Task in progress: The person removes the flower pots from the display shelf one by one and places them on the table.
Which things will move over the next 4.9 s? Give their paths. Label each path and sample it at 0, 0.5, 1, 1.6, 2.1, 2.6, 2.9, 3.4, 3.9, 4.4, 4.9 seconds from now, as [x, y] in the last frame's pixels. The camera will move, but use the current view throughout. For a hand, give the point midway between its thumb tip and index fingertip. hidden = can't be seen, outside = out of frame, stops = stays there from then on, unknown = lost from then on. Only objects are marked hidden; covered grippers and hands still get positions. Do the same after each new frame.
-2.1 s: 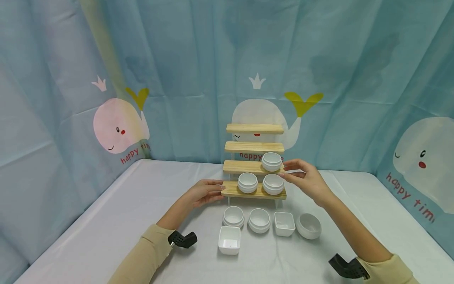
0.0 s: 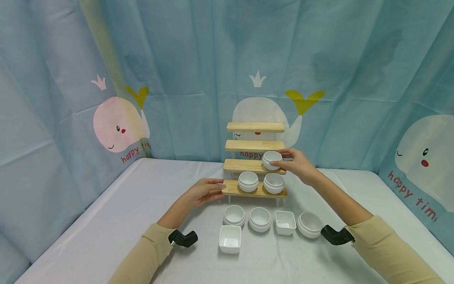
round white ceramic flower pot: [272, 160] [272, 160] [272, 160] [274, 160] [274, 162] [274, 167] [273, 171] [272, 178] [271, 187] [270, 197] [269, 209]
right hand: [271, 157] [270, 157] [270, 157] [271, 157] [271, 159] [270, 164] [270, 168] [269, 176] [268, 186] [268, 197] [267, 209]

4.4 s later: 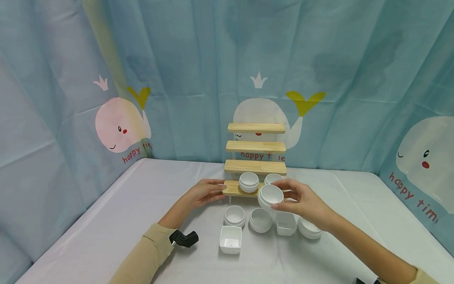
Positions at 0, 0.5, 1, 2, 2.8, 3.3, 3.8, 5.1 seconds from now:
round white ceramic flower pot: [271, 198] [269, 210] [267, 220] [264, 235] [261, 240] stops
right hand: [269, 198] [267, 209] [264, 221] [261, 236] [259, 244] [258, 245] [258, 246] [262, 237]

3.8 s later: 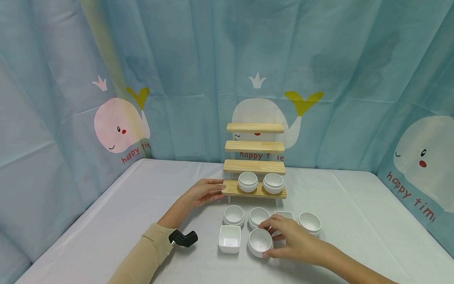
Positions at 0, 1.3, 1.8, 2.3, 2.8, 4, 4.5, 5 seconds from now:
right hand: [256, 245] [261, 237] [259, 227] [258, 215] [257, 202] [248, 181] [244, 176] [239, 177]

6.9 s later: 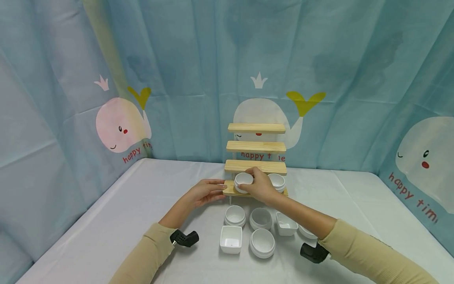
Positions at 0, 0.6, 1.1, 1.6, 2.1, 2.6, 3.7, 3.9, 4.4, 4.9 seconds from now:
round white ceramic flower pot: [244, 183] [244, 182] [246, 185] [248, 188] [253, 191] [259, 195] [275, 208] [279, 211] [286, 218] [291, 228]
right hand: [238, 179] [238, 179] [240, 182] [243, 187] [247, 190] [253, 193] [271, 207] [274, 209] [281, 216] [287, 225]

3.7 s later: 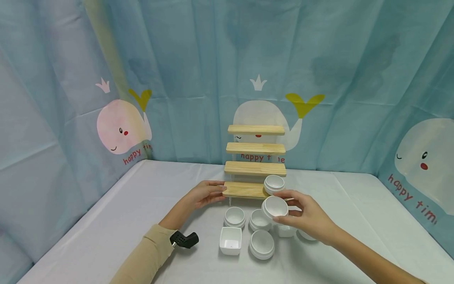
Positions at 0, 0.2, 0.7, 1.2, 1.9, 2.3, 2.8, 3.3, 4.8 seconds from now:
round white ceramic flower pot: [275, 209] [278, 212] [285, 219] [290, 228] [293, 241] [293, 245] [293, 249] stops
right hand: [270, 208] [273, 210] [280, 217] [286, 226] [290, 240] [289, 244] [289, 248] [286, 249] [292, 240]

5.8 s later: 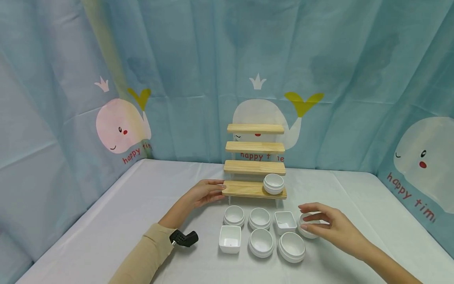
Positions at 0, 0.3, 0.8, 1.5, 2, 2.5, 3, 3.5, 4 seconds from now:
right hand: [297, 219] [299, 215] [300, 207] [297, 198] [292, 190] [289, 185] [285, 181] [280, 179] [275, 181]

